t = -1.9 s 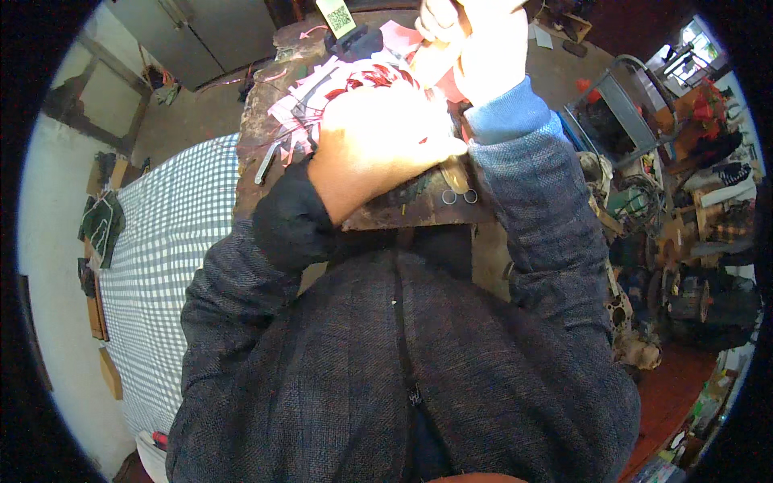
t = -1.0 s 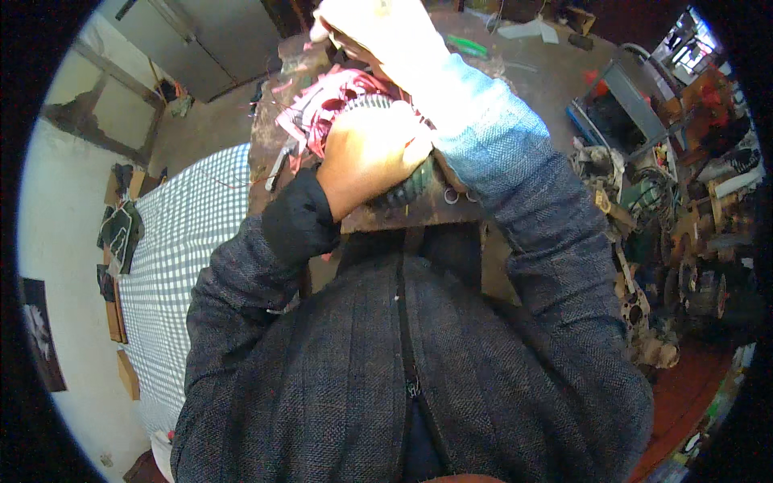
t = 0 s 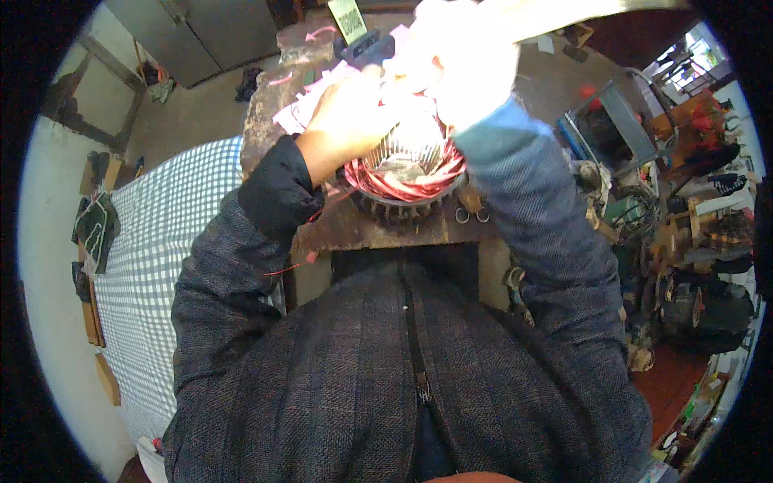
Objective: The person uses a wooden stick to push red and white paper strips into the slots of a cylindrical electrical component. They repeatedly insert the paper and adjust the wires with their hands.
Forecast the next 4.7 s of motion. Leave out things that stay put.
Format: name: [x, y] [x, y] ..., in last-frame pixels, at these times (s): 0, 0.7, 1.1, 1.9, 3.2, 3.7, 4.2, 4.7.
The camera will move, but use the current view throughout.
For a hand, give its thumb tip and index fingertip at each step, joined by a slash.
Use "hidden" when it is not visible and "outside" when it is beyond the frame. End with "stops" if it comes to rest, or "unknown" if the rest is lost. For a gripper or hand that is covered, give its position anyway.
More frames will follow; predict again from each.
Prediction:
motor stator with red windings: [405, 155] [406, 153] [402, 155] [407, 156] [413, 153] [418, 150] stops
flat wooden stick: [507, 27] [513, 37] [555, 80] [541, 76] [410, 43] [409, 48] [423, 51] [433, 20]
left hand: [407, 115]/[387, 83] [405, 109]/[401, 69] [419, 114]/[423, 76] [431, 114]/[428, 78] [401, 129]/[390, 89] [385, 114]/[382, 88] [401, 113]/[380, 83] [408, 100]/[385, 68]
right hand: outside/[424, 11] outside [623, 30]/[597, 34] [538, 34]/[519, 50] outside outside outside/[426, 6] outside

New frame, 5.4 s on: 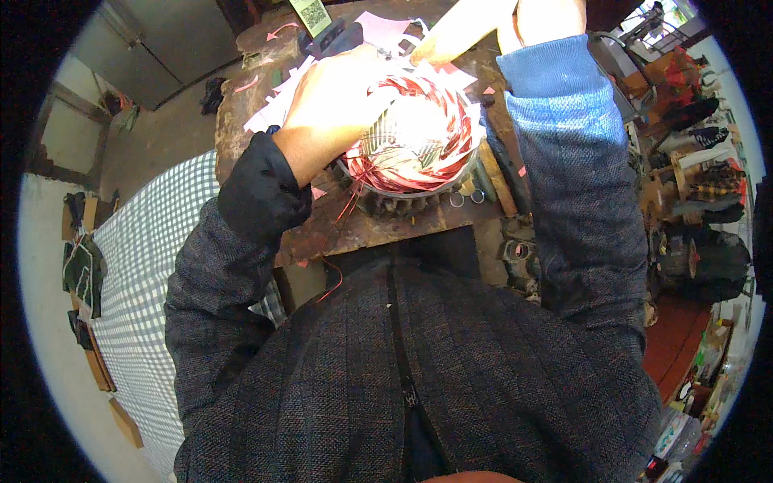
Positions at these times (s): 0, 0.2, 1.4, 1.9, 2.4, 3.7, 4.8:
motor stator with red windings: [408, 139] [409, 140] [392, 140] [381, 136] [399, 132] [396, 138] [398, 142]
flat wooden stick: [465, 24] [446, 24] [310, 57] [331, 46] [316, 60] [277, 93] [312, 94]
left hand: [392, 95]/[369, 79] [392, 92]/[373, 62] [353, 145]/[328, 121] [389, 178]/[367, 161] [378, 150]/[388, 134] [388, 166]/[396, 143] [381, 153]/[378, 127]

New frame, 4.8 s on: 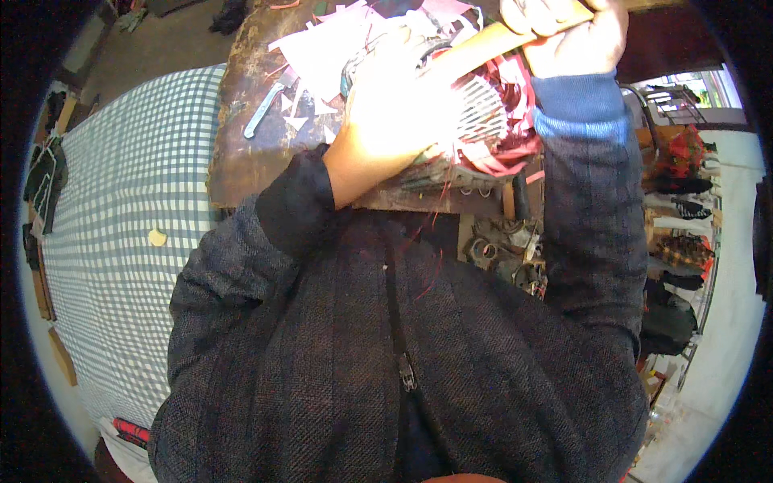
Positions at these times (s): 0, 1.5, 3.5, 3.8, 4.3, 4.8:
flat wooden stick: [501, 39] [563, 5] [513, 140] [527, 196] stops
left hand: [436, 119]/[446, 93] [444, 122]/[453, 63] [454, 26]/[438, 30] [467, 37]/[450, 31] [468, 43]/[450, 44] [483, 40]/[442, 54]

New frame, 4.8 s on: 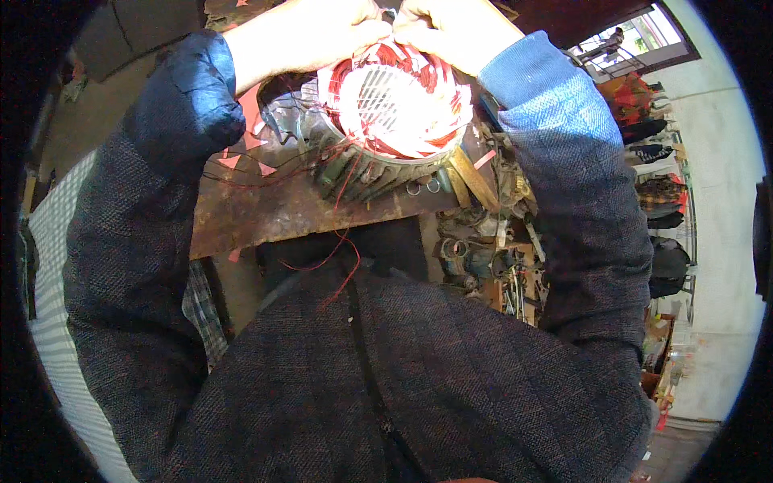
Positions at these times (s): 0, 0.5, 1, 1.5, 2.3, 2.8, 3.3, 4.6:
left hand: [386, 29]/[349, 55] [384, 24]/[362, 48] [362, 32]/[348, 39] [363, 34]/[346, 43] [339, 50]/[325, 57] [337, 49]/[313, 55] [335, 57]/[315, 67] [314, 96]/[295, 91]
right hand: [398, 33]/[408, 32] [408, 41]/[416, 40] [395, 38]/[402, 31] [390, 42]/[403, 32] [382, 43]/[387, 32] [366, 54]/[363, 39] [368, 47]/[373, 35] [457, 28]/[448, 15]

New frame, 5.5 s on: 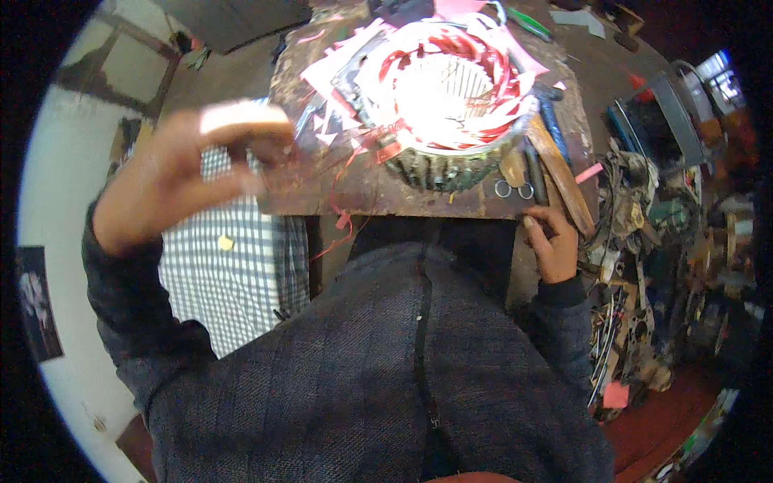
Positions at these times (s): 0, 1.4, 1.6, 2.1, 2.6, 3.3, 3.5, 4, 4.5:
pale yellow snack piece: [226, 243] [237, 239] [213, 212] [241, 336] [371, 420] [321, 326] [160, 176] [232, 242] [232, 245]
left hand: [256, 174]/[284, 127] [233, 232]/[229, 236] [217, 217]/[214, 213] [196, 309]/[188, 273] [321, 378]/[255, 366] [273, 343]/[262, 270] [166, 187]/[167, 171] [235, 239]/[237, 241] [235, 242]/[233, 245]
right hand: [527, 222]/[527, 214] [491, 249]/[497, 241] [490, 245]/[498, 238] [483, 245]/[489, 240] [476, 244]/[480, 239] stops

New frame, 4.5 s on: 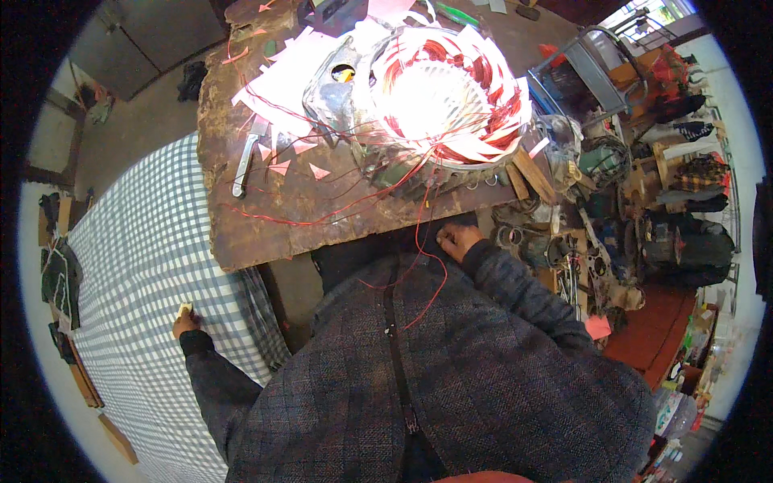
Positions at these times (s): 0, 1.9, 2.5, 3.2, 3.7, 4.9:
motor stator with red windings: [435, 106] [405, 113] [419, 111] [389, 112] [380, 122] [410, 120]
flat wooden stick: [533, 173] [533, 173] [533, 173] [533, 173] [522, 145] [618, 114]
pale yellow snack piece: [185, 309] [201, 319] [201, 319] [201, 319] hidden hidden
left hand: [188, 306]/[187, 309] [402, 170]/[325, 100] [404, 135]/[356, 85] [282, 21]/[360, 16] outside/[374, 28] [408, 68]/[403, 59]
right hand: [440, 242]/[442, 236] [482, 57]/[475, 42] [471, 24]/[435, 20] [461, 129]/[464, 96] [487, 177]/[494, 142] [657, 101]/[634, 66]

